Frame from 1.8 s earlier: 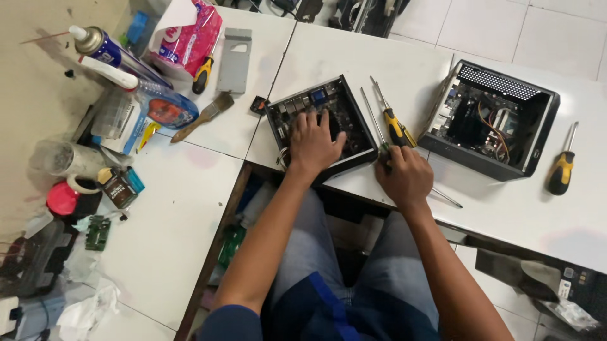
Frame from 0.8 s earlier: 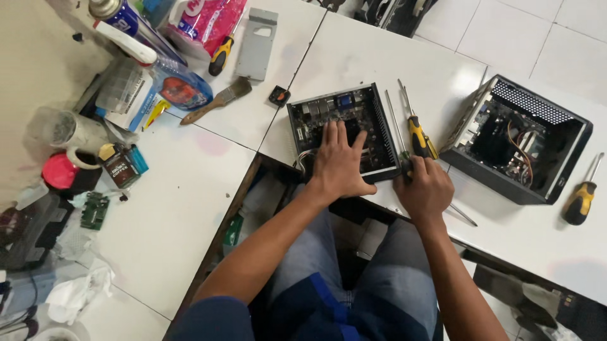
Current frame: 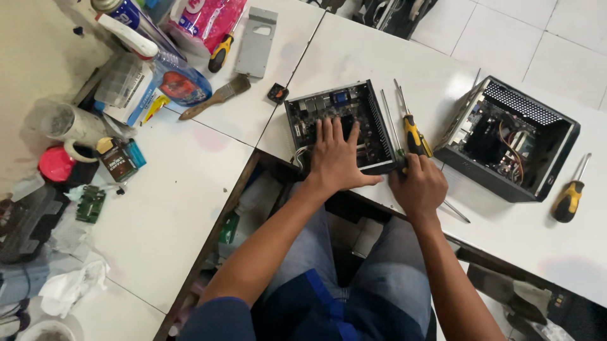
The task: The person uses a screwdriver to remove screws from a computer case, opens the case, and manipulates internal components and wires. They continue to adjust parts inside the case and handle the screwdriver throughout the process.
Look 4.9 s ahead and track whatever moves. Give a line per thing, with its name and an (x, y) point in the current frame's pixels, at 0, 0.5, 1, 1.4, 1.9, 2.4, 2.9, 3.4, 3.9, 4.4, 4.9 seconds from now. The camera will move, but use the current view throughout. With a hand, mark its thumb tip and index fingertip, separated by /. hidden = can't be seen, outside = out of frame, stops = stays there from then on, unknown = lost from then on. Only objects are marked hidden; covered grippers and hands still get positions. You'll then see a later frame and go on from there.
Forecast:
open black mini computer case with blue port: (340, 133) (340, 133) (339, 134) (340, 135) (340, 135) (337, 140) (336, 148) (339, 151) stops
left hand: (382, 184)/(356, 125) (382, 183)/(360, 127) (382, 181)/(359, 132) (383, 181)/(357, 134) (352, 139)/(341, 116) (350, 147)/(334, 122) (360, 155)/(350, 138) (358, 154)/(349, 137) (350, 152)/(346, 141) stops
right hand: (396, 173)/(407, 161) (396, 171)/(407, 160) (397, 172)/(406, 162) (396, 171)/(406, 158) (401, 154)/(409, 143) (364, 127)/(380, 123) (322, 85)/(338, 100) (323, 78)/(340, 100) (360, 118)/(359, 110) (363, 120)/(369, 112) (363, 116)/(367, 108)

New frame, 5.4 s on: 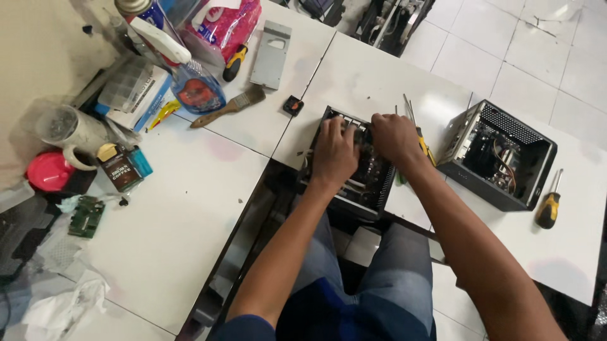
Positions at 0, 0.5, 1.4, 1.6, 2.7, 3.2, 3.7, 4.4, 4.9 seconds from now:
open black mini computer case with blue port: (351, 162) (339, 154) (341, 152) (339, 153) (339, 159) (335, 141) (337, 135) (336, 143) (334, 151)
short yellow and black screwdriver: (550, 205) (550, 205) (550, 205) (550, 205) (550, 205) (550, 205) (550, 205) (552, 200) (583, 205)
left hand: (357, 149)/(352, 131) (362, 130)/(344, 103) (360, 127)/(349, 123) (358, 127)/(349, 125) (359, 165)/(356, 142) (352, 158)/(339, 129) (360, 175)/(356, 148) (364, 159)/(362, 135) (358, 155)/(349, 129)
right hand: (374, 126)/(377, 126) (373, 129)/(376, 129) (371, 125)/(375, 126) (370, 122)/(374, 126) (380, 138)/(380, 139) (411, 174)/(421, 156) (418, 170)/(431, 150) (540, 196)/(551, 193) (596, 207)/(585, 228)

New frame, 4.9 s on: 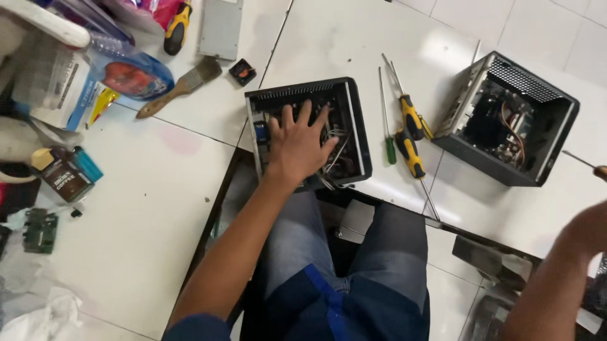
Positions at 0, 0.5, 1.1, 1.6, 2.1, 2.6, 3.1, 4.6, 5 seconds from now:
open black mini computer case with blue port: (308, 135) (308, 143) (312, 138) (310, 137) (316, 149) (319, 159) (323, 157) stops
short yellow and black screwdriver: (598, 170) (503, 169) (431, 158) (431, 158) (412, 106) (357, 91) (386, 95) (374, 108) (351, 145)
left hand: (336, 139)/(326, 106) (337, 169)/(346, 140) (328, 144)/(319, 105) (327, 170)/(320, 133) (332, 174)/(329, 151) (339, 182)/(334, 138) (333, 191)/(335, 137) (341, 179)/(327, 123) (340, 178)/(333, 122)
right hand: outside/(598, 200) (537, 141)/(532, 155) (423, 141)/(423, 140) (434, 147)/(417, 145) (409, 85)/(403, 103) (349, 63)/(348, 90) (376, 67)/(372, 70) (361, 88)/(376, 105) (340, 142)/(342, 132)

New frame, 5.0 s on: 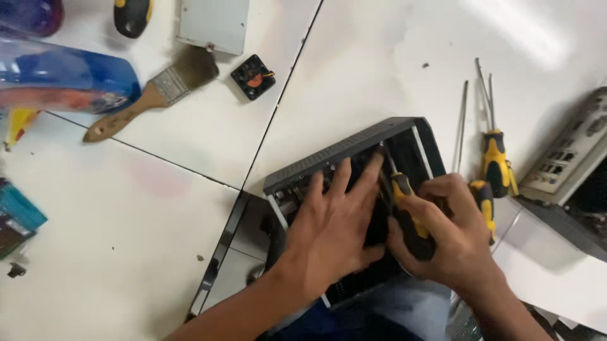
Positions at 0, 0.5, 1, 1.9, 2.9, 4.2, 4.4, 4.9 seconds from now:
open black mini computer case with blue port: (358, 208) (362, 204) (366, 202) (370, 214) (371, 195) (381, 172) (394, 167) (394, 177)
short yellow and black screwdriver: (408, 208) (427, 209) (423, 196) (410, 200) (395, 200) (378, 175) (379, 169) (411, 184)
left hand: (382, 246)/(383, 168) (398, 236)/(380, 159) (397, 240)/(378, 162) (417, 130)/(403, 105) (375, 131)/(401, 94) (355, 109)/(362, 77) (353, 115)/(355, 80) (362, 107)/(362, 78)
right hand: (399, 218)/(404, 204) (423, 214)/(421, 181) (411, 200)/(410, 170) (401, 198)/(403, 171) (386, 209)/(396, 175) (370, 180)/(378, 154) (365, 173)/(371, 147) (401, 180)/(396, 157)

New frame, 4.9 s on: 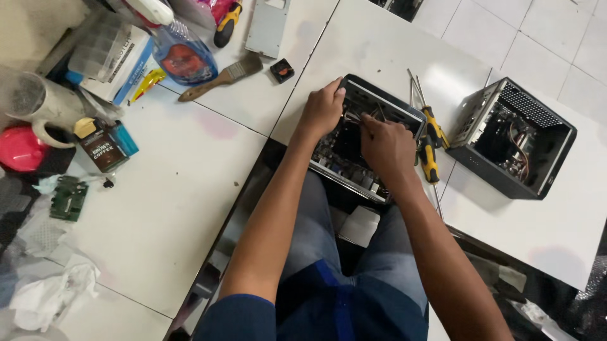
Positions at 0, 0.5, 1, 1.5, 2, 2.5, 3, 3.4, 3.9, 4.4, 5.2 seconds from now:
short yellow and black screwdriver: (374, 130) (369, 133) (370, 130) (374, 124) (370, 132) (369, 134) (375, 127) (376, 114) (376, 118) (374, 117) (369, 110)
left hand: (342, 87)/(342, 78) (340, 89)/(342, 78) (339, 86)/(340, 77) (344, 97)/(343, 80) (329, 116)/(342, 77) (329, 115)/(339, 79) (327, 115)/(337, 79) (324, 112)/(335, 77) (326, 112)/(335, 76) (326, 110)/(336, 74) (323, 104)/(332, 70)
right hand: (367, 125)/(363, 114) (361, 132)/(359, 121) (364, 125)/(361, 117) (369, 121)/(367, 114) (361, 133)/(363, 121) (360, 133)/(360, 120) (365, 120)/(367, 110) (369, 119)/(368, 109) (368, 119)/(381, 114) (371, 119)/(380, 106) (360, 97)/(373, 118)

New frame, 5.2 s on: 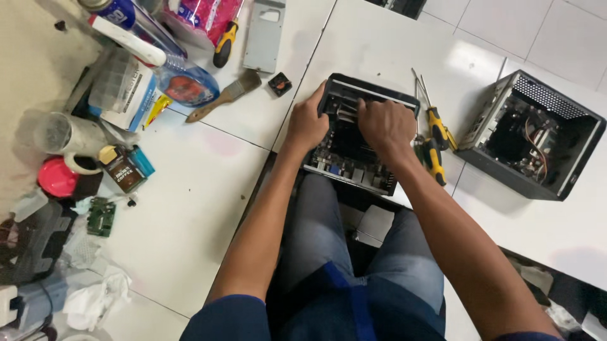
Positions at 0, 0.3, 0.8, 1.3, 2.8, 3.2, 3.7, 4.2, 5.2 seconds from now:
left hand: (321, 115)/(327, 80) (320, 114)/(327, 79) (321, 116)/(329, 80) (324, 112)/(328, 91) (325, 113)/(324, 117) (323, 112)/(324, 90) (350, 113)/(328, 93) (349, 116)/(333, 93) (349, 117)/(333, 93)

